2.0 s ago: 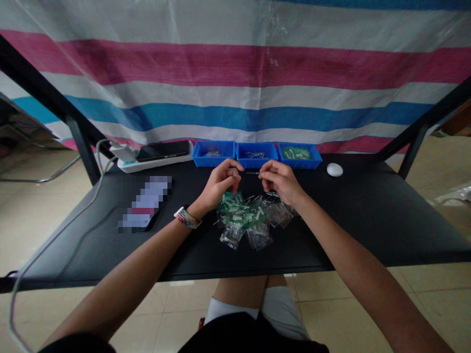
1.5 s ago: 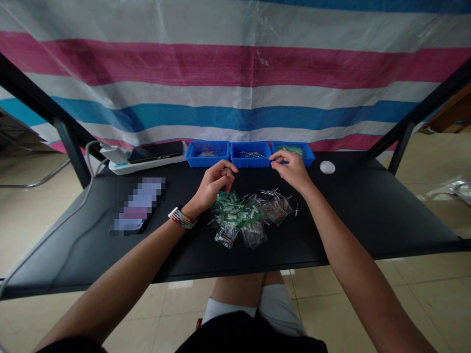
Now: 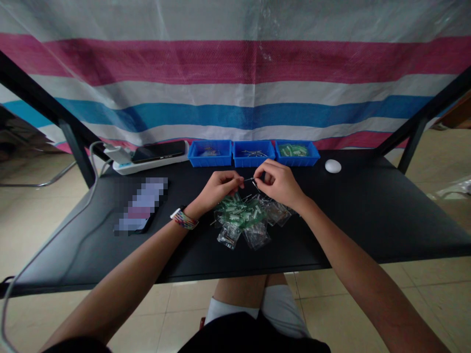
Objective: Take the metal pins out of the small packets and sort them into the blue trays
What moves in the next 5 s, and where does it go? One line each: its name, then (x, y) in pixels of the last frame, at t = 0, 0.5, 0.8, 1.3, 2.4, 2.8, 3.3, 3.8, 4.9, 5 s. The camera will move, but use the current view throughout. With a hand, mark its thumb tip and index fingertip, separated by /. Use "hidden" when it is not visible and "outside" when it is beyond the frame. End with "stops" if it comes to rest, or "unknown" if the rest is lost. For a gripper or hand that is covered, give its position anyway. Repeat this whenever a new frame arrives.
thin metal pin: (249, 179) (250, 178) (248, 174) (247, 176) (266, 149) hidden hidden hidden hidden hidden
left hand: (247, 180)/(243, 190) (248, 182)/(241, 184) (242, 177)/(241, 184) (242, 179)/(241, 183) (243, 192)/(246, 191) (243, 195)/(246, 196) (243, 183)/(243, 182) (247, 179)/(244, 177) stops
right hand: (257, 180)/(258, 182) (253, 173)/(258, 177) (254, 174)/(258, 174) (252, 177)/(256, 176) (269, 151)/(272, 152) (275, 158)/(269, 159) (250, 185)/(248, 185) (243, 185)/(242, 171) (248, 176)/(252, 180) (249, 174)/(254, 177)

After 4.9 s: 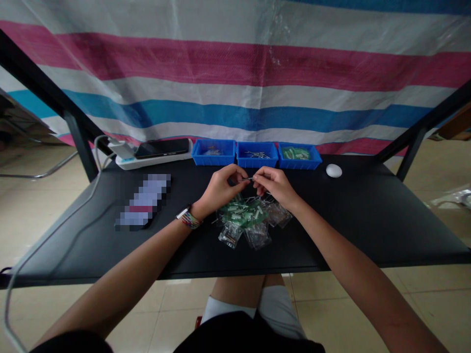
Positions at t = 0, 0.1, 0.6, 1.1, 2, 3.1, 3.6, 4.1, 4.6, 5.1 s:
thin metal pin: hidden hidden hidden hidden hidden hidden hidden hidden (278, 185) (252, 179)
left hand: (250, 182)/(247, 179) (250, 180)/(244, 178) (245, 171)/(242, 181) (247, 174)/(242, 176) (245, 172)/(243, 183) (245, 175)/(242, 175) (246, 179)/(243, 179) stops
right hand: (251, 176)/(254, 181) (253, 174)/(256, 178) (254, 174)/(257, 173) (257, 169)/(258, 171) (253, 177)/(257, 172) (276, 154)/(278, 145) (280, 192)/(279, 192) (280, 195)/(277, 194) (277, 182)/(280, 181) (255, 180)/(261, 177)

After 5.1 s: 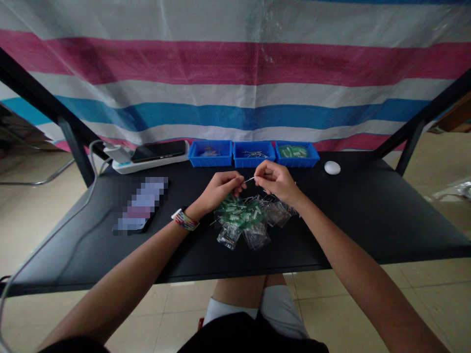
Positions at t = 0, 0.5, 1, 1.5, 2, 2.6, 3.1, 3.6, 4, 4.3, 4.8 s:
thin metal pin: hidden hidden hidden hidden hidden (295, 187) (298, 189) (252, 182) (248, 177) (252, 181) (246, 179)
left hand: (247, 179)/(245, 188) (248, 180)/(241, 179) (239, 171)/(239, 184) (246, 177)/(241, 178) (246, 179)/(240, 176) (242, 177)/(240, 174) (241, 177)/(239, 174) (244, 180)/(245, 190) (246, 183)/(245, 188) (250, 187)/(244, 189) (240, 173)/(241, 183)
right hand: (252, 180)/(258, 177) (254, 171)/(256, 181) (252, 176)/(257, 176) (253, 173)/(256, 172) (251, 176)/(257, 176) (288, 156)/(283, 155) (293, 184)/(297, 186) (255, 175)/(255, 175) (255, 173)/(255, 176) (254, 173)/(260, 185) (251, 179)/(255, 179)

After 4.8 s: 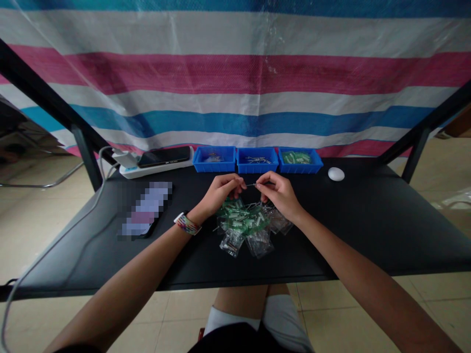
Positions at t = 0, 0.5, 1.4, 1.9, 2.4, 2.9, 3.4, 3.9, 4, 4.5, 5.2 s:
left hand: (244, 180)/(245, 189) (250, 185)/(244, 185) (251, 184)/(244, 192) (251, 187)/(245, 183) (250, 186)/(243, 184) (250, 189)/(246, 187) (252, 186)/(246, 187) (247, 188)/(247, 196) (247, 189)/(247, 195) (249, 187)/(245, 186) (245, 181)/(244, 193)
right hand: (255, 185)/(259, 185) (258, 184)/(258, 180) (255, 187)/(259, 184) (255, 184)/(262, 185) (276, 161)/(275, 163) (274, 195)/(274, 197) (263, 190)/(263, 191) (257, 192)/(257, 196) (257, 193)/(257, 197) (263, 173)/(264, 183) (253, 186)/(259, 183)

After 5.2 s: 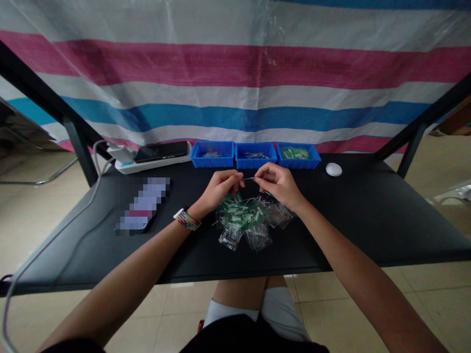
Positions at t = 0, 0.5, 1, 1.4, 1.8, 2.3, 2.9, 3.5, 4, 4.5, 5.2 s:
thin metal pin: (249, 178) (252, 177) (268, 153) hidden hidden hidden hidden hidden hidden hidden hidden
left hand: (243, 175)/(243, 188) (249, 180)/(243, 183) (247, 182)/(245, 180) (244, 184)/(246, 183) (245, 183)/(246, 181) (246, 181)/(248, 187) (249, 181)/(243, 181) (241, 174)/(243, 187) (243, 177)/(243, 182) (246, 179)/(244, 182) (249, 199)/(250, 197)
right hand: (252, 180)/(258, 178) (257, 172)/(259, 178) (274, 155)/(276, 157) (270, 164)/(268, 165) (267, 192)/(268, 193) (259, 182)/(262, 179) (256, 171)/(257, 180) (253, 178)/(258, 177) (253, 178)/(256, 173) (258, 171)/(263, 172) (272, 160)/(268, 162)

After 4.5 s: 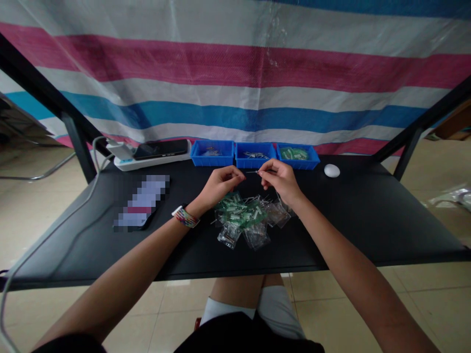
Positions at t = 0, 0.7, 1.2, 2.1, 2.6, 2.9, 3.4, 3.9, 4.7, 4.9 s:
thin metal pin: hidden hidden (249, 197) (250, 180) (251, 176) (249, 175) (248, 177) (250, 174) (275, 150) (298, 130)
left hand: (246, 178)/(243, 181) (248, 197)/(249, 196) (245, 197)/(246, 196) (244, 175)/(243, 187) (246, 177)/(242, 178) (246, 177)/(242, 175) (243, 173)/(242, 184) (246, 177)/(239, 178) (246, 186)/(244, 181) (248, 195)/(244, 193)
right hand: (257, 170)/(262, 171) (271, 159)/(267, 162) (257, 174)/(255, 178) (257, 181)/(258, 183) (256, 169)/(257, 178) (252, 173)/(255, 178) (251, 177)/(256, 176) (257, 170)/(258, 172) (279, 153)/(282, 156) (302, 140)/(301, 139)

